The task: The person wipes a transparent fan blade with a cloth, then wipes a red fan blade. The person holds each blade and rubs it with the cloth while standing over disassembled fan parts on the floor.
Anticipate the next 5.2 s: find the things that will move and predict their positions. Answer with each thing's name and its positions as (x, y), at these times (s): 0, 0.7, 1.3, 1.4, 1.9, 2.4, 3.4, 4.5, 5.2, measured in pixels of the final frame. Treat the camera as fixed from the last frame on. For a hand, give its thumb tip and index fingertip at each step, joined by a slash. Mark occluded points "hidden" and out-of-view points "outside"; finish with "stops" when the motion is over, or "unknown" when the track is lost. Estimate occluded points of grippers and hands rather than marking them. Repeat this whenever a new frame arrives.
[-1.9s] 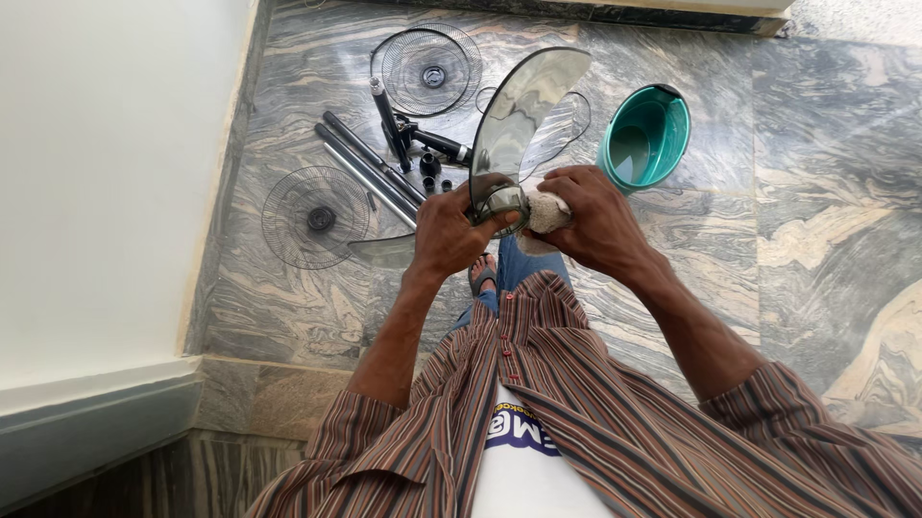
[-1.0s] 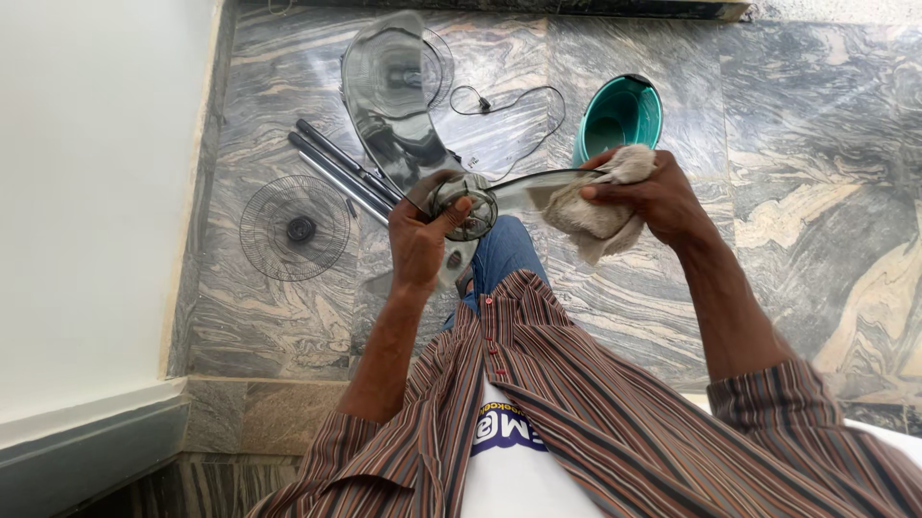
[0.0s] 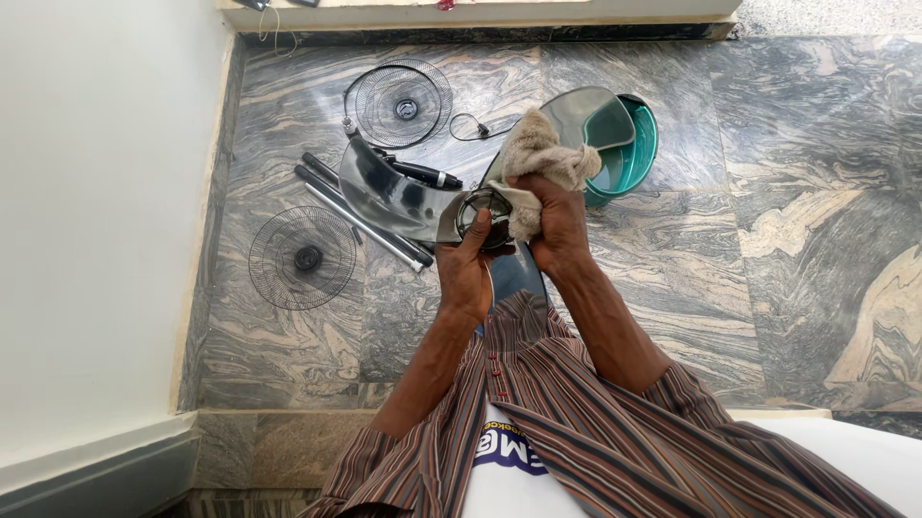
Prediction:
transparent fan blade: (483, 213) (525, 225) (476, 217) (486, 218) (500, 226) (517, 230) (490, 230) (426, 218) (414, 200)
beige cloth: (542, 163) (642, 130) (672, 157) (615, 166) (568, 160) (641, 141) (536, 221) (675, 202) (583, 221)
left hand: (480, 215)/(473, 192) (528, 226)/(512, 201) (466, 214)/(472, 207) (478, 214)/(489, 209) (498, 226)/(485, 204) (518, 229)/(502, 206) (501, 235)/(497, 203) (415, 215)/(425, 215) (399, 199)/(408, 192)
right hand: (520, 180)/(517, 170) (661, 116)/(646, 101) (717, 173)/(674, 127) (658, 187)/(607, 148) (566, 159)/(559, 149) (653, 133)/(641, 118) (544, 235)/(544, 214) (698, 196)/(692, 177) (618, 215)/(593, 196)

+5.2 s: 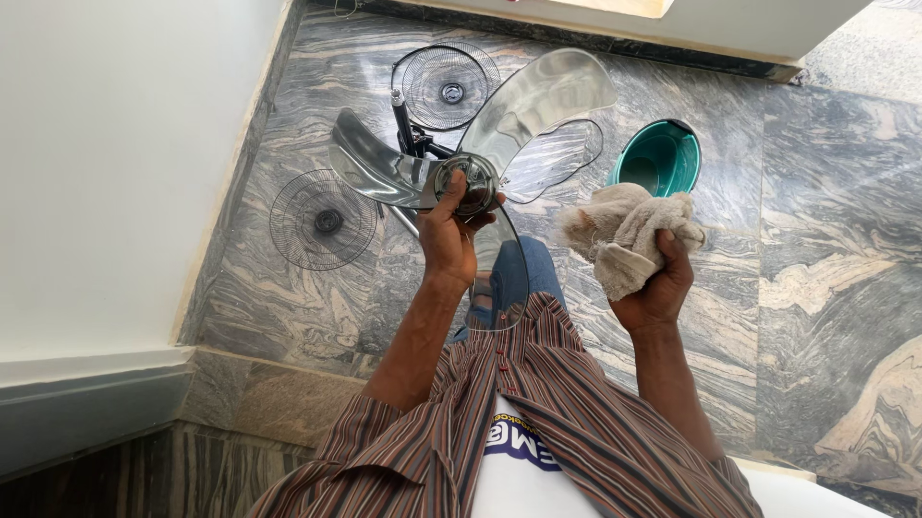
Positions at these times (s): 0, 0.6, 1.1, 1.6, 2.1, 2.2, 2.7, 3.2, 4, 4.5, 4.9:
transparent fan blade: (467, 183) (479, 193) (489, 214) (474, 219) (437, 223) (445, 225) (488, 232) (493, 237) (493, 236) (494, 241) (498, 244)
beige cloth: (628, 235) (652, 217) (618, 191) (674, 180) (699, 183) (639, 182) (545, 190) (545, 194) (539, 187) (557, 187) (564, 182)
left hand: (453, 178)/(461, 174) (469, 186)/(478, 180) (497, 211)/(491, 182) (471, 210)/(472, 199) (423, 215)/(423, 203) (437, 218)/(439, 209) (482, 219)/(495, 225) (485, 225)/(498, 234) (485, 226)/(497, 232) (484, 229)/(497, 237) (489, 232)/(506, 240)
right hand: (666, 234)/(642, 211) (693, 214)/(675, 191) (614, 210)/(610, 175) (668, 176)/(667, 163) (685, 159)/(664, 150) (643, 165)/(644, 156) (549, 230)/(575, 162) (560, 212)/(567, 194) (555, 213)/(559, 188) (612, 178)/(599, 176) (610, 164)/(605, 157)

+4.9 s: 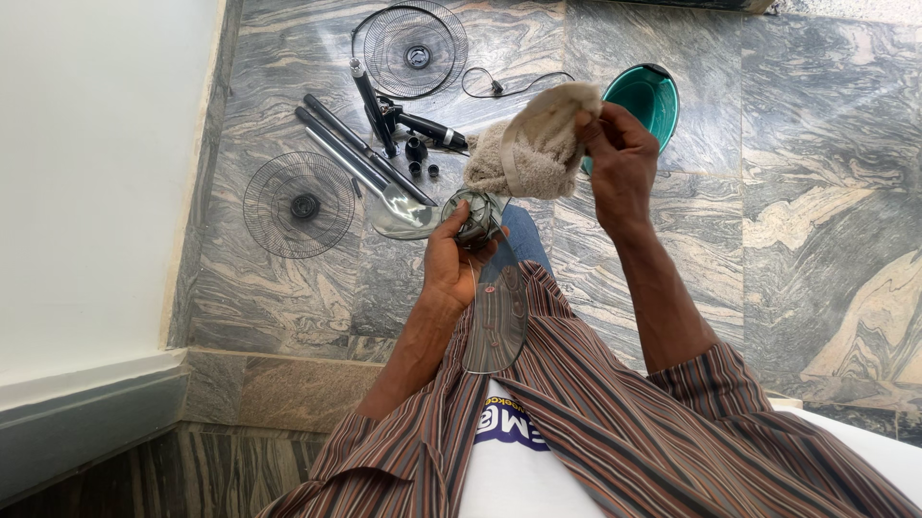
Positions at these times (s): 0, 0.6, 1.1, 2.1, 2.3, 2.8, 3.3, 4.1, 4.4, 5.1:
transparent fan blade: (471, 216) (465, 209) (464, 195) (421, 184) (412, 186) (428, 185) (460, 189) (423, 185) (427, 186) (428, 191)
beige cloth: (533, 144) (517, 148) (501, 149) (488, 165) (480, 166) (495, 165) (540, 164) (616, 185) (617, 189) (656, 202)
left hand: (460, 204)/(479, 211) (455, 199)/(470, 204) (481, 205)/(482, 195) (433, 208)/(461, 190) (431, 206)/(456, 187) (458, 214)/(461, 188) (466, 213)/(462, 194) (432, 205)/(424, 176) (436, 206)/(429, 181) (436, 209)/(428, 187)
right hand: (581, 120)/(575, 112) (562, 129)/(547, 136) (528, 171)/(516, 171) (485, 287)/(465, 259) (510, 269)/(499, 257) (495, 210)/(509, 192) (571, 170)/(566, 162) (639, 166)/(595, 168) (642, 170)/(610, 178) (684, 187)/(691, 157)

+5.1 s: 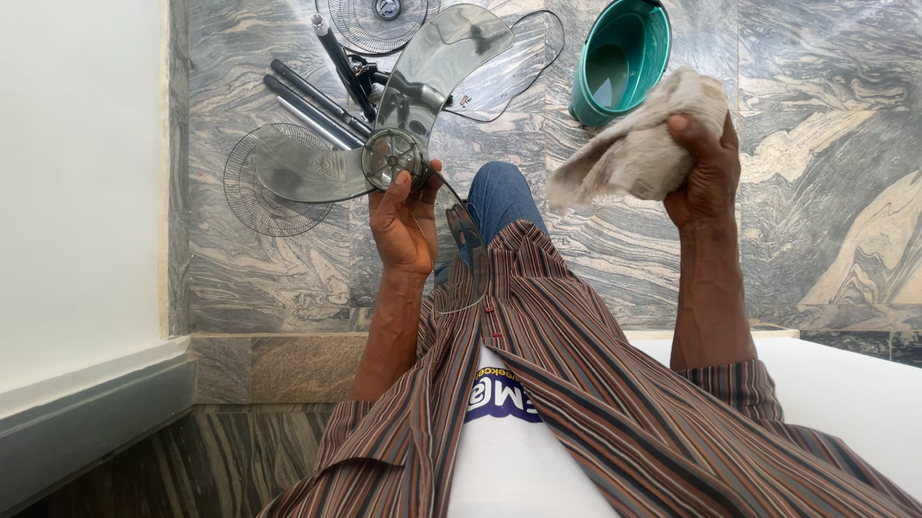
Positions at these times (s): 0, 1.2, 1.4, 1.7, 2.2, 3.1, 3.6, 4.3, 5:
transparent fan blade: (393, 158) (405, 162) (406, 162) (404, 163) (405, 162) (429, 157) (404, 172) (417, 168) (417, 166)
beige cloth: (643, 144) (636, 106) (634, 126) (640, 123) (627, 116) (509, 110) (470, 127) (489, 127) (487, 124)
left hand: (404, 177)/(394, 153) (414, 182)/(410, 163) (414, 181)/(410, 161) (411, 182)/(406, 160) (413, 182)/(409, 163) (439, 170)/(462, 148) (419, 171)/(443, 152) (433, 175)/(458, 157) (434, 175)/(458, 161)
right hand: (672, 124)/(680, 88) (646, 123)/(669, 75) (674, 97)/(658, 72) (712, 108)/(656, 75) (620, 131)/(635, 93) (465, 192)/(473, 175) (456, 243)/(449, 222) (466, 156)/(475, 141) (471, 169)/(473, 146)

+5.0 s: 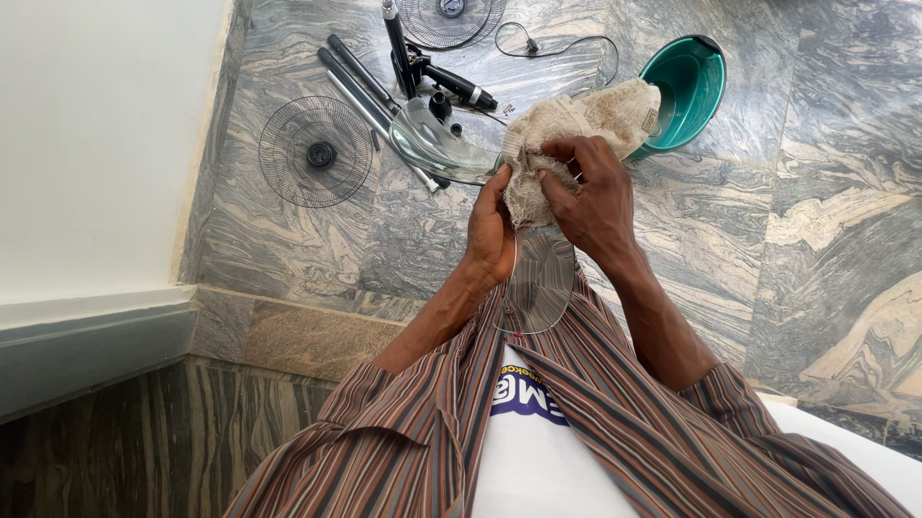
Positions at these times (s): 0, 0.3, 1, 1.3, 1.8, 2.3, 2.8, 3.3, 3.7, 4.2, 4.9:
transparent fan blade: (486, 163) (488, 163) (497, 168) (500, 165) (475, 156) (478, 154) (476, 148) (476, 151) (466, 146) (463, 144) (475, 149)
beige cloth: (569, 137) (573, 137) (564, 154) (573, 151) (568, 135) (586, 133) (588, 169) (621, 164) (617, 163) (601, 169) (598, 176)
left hand: (501, 175)/(524, 167) (498, 173)/(526, 166) (524, 178)/(541, 171) (524, 177)/(551, 174) (492, 167)/(529, 160) (494, 166)/(532, 156) (503, 167)/(528, 161) (498, 165)/(521, 161) (496, 174)/(517, 171) (491, 181)/(501, 174) (503, 174)/(514, 159)
right hand: (543, 175)/(550, 155) (542, 188)/(544, 178) (609, 99)/(617, 89) (571, 74)/(585, 45) (535, 226)/(540, 186) (582, 170)/(628, 137) (665, 137)/(657, 130) (746, 102)/(736, 96) (748, 112)/(742, 101) (680, 144)/(698, 123) (659, 134)/(691, 120)

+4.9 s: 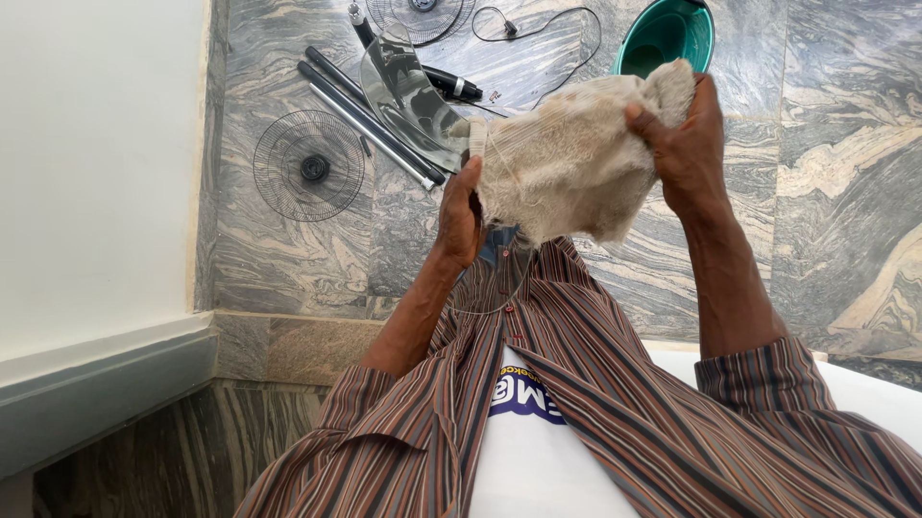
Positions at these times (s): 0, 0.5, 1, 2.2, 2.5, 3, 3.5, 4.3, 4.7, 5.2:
transparent fan blade: (448, 144) (425, 119) (523, 80) (466, 116) (481, 116) (463, 151) (474, 138) (434, 107) (471, 109) (480, 111)
beige cloth: (573, 155) (717, 95) (445, 149) (496, 190) (530, 185) (526, 205) (574, 149) (519, 204) (507, 155) (523, 191)
left hand: (478, 166)/(490, 149) (416, 123)/(420, 108) (457, 150)/(466, 150) (468, 160)/(483, 160) (464, 168)/(479, 167) (446, 153)/(462, 149) (445, 138)/(463, 122) (402, 110)/(441, 98) (434, 111)/(467, 96) (438, 111)/(485, 101)
right hand: (629, 104)/(662, 84) (770, 59)/(836, 20) (485, 248)/(460, 223) (624, 124)/(620, 112) (590, 141)/(579, 131) (529, 172)/(533, 155) (514, 161)/(520, 131) (534, 203)/(530, 191) (515, 166)/(527, 134) (513, 173)/(508, 167)

